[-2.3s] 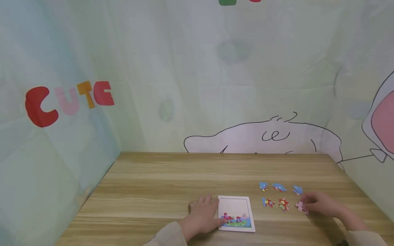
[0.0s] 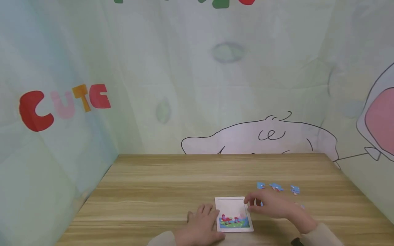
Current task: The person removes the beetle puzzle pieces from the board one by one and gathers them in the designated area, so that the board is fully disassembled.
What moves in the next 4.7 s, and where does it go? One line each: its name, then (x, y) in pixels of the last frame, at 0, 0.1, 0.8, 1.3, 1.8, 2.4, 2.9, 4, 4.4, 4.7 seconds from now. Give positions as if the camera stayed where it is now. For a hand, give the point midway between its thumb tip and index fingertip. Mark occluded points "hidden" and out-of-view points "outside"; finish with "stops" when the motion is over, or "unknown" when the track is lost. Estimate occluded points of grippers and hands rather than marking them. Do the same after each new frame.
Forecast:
right hand: (238, 205) (234, 207) (217, 217) (217, 220) (217, 220) (217, 221) (218, 220) (216, 214) (216, 214) (220, 212)

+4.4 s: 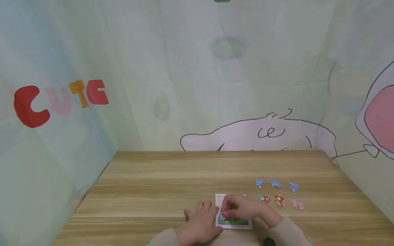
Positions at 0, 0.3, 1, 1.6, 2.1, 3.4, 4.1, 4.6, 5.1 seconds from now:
blue and magenta corner puzzle piece: (224, 217) (227, 216) (253, 208) (266, 215) (269, 219) (269, 220) stops
right hand: (217, 211) (220, 209) (247, 203) (259, 209) (261, 212) (260, 211) (247, 205) (233, 210) (227, 216)

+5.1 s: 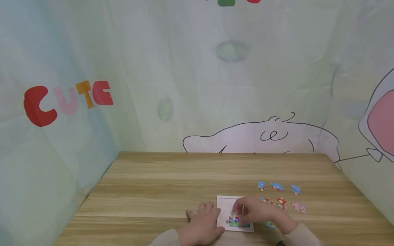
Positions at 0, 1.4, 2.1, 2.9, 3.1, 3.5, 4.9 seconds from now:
green and blue edge puzzle piece: (235, 221) (234, 222) (234, 222) (233, 221) (233, 221) (234, 220) (279, 219)
right hand: (228, 217) (227, 221) (228, 221) (228, 217) (227, 216) (228, 214) (271, 214)

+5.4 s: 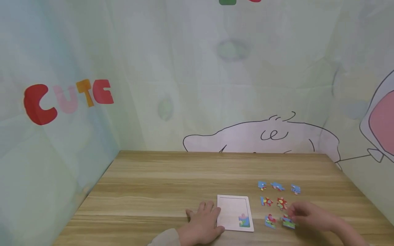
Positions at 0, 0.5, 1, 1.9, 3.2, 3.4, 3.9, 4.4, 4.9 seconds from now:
right hand: (281, 217) (284, 219) (283, 219) (262, 208) (235, 219) stops

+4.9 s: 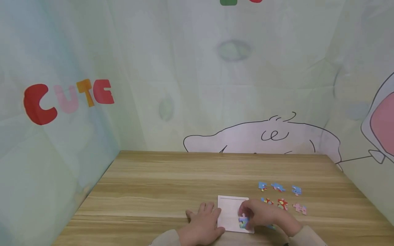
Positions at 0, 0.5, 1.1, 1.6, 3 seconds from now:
blue, green and pink corner puzzle piece: (243, 221) (245, 220) (267, 219) (294, 222) (312, 227)
right hand: (235, 220) (235, 218) (256, 213) (284, 216) (299, 221)

